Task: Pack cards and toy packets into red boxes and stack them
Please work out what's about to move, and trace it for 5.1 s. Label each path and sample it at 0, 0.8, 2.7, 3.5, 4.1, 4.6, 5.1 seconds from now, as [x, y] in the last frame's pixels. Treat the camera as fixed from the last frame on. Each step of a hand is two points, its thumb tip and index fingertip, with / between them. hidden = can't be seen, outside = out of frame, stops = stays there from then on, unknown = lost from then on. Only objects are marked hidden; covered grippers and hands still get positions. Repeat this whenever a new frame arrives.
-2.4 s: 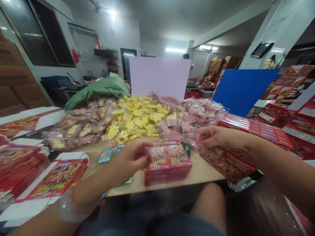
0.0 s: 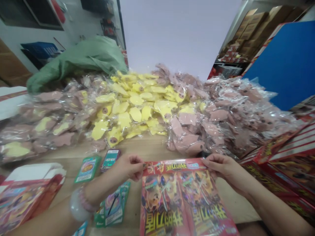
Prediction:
bundle of red toy boxes: [183, 200] [183, 199] [165, 219] [147, 195] stops
clear plastic bag: [180, 190] [181, 192] [167, 195] [161, 171] [145, 168] [143, 171] [148, 174]
left hand: [150, 166]/[143, 169] [150, 164]/[143, 167] [138, 170]/[148, 172] [139, 141]/[142, 145] [139, 144]/[144, 146] [140, 145]/[148, 144] [139, 145]/[144, 149]

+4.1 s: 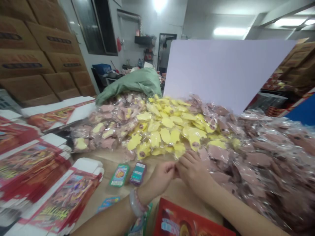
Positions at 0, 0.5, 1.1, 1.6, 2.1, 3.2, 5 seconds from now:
clear plastic bag: [186, 200] [181, 201] [189, 208] [196, 210] outside outside outside
left hand: [181, 173]/[186, 177] [179, 173]/[187, 174] [180, 174]/[184, 179] [178, 170]/[181, 172] [180, 177]/[179, 177] [176, 208]/[170, 224] [174, 215]/[161, 226]
right hand: [181, 167]/[182, 172] [184, 171]/[183, 173] [183, 168]/[182, 173] [219, 151]/[216, 158] unknown

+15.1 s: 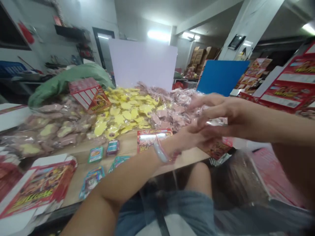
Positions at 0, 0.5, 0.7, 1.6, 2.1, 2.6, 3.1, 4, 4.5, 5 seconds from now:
bundle of red toy boxes: [154, 141] [154, 141] [154, 141] [154, 141] [157, 141] [157, 141] [157, 141] [158, 147] [163, 158] [155, 150]
clear plastic bag: [182, 174] [189, 162] [177, 171] [158, 138] [156, 137] [157, 138] [156, 139] [158, 148] [166, 155] [154, 144]
left hand: [208, 128]/[212, 130] [189, 162]/[170, 126] [166, 145]/[162, 137] [140, 129]/[138, 132] [140, 128]/[137, 132] [141, 128]/[136, 132] [142, 128]/[137, 131] [148, 158]/[141, 145] unknown
right hand: [206, 139]/[201, 130] [196, 134]/[196, 135] [201, 136]/[203, 136] [169, 126]/[172, 129] [169, 126]/[172, 129] [169, 125]/[173, 128] [168, 125]/[172, 128] [171, 155]/[172, 144] [174, 134]/[177, 141] unknown

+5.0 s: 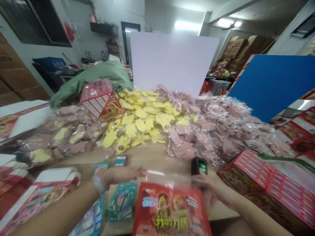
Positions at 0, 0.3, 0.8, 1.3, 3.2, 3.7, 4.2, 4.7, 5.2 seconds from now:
bundle of red toy boxes: [171, 211] [170, 204] [170, 204] [170, 204] [170, 204] [170, 204] [170, 204] [170, 204] [170, 214]
clear plastic bag: [171, 197] [169, 185] [161, 178] [159, 175] [173, 196] [173, 193] [173, 203] [172, 206] [170, 215]
left hand: [149, 176]/[151, 181] [154, 165]/[156, 166] [156, 148]/[160, 148] [155, 148]/[161, 147] [158, 147]/[159, 148] [148, 180]/[153, 181] [151, 181]/[147, 182] [145, 199]/[141, 201] [145, 210]/[131, 228]

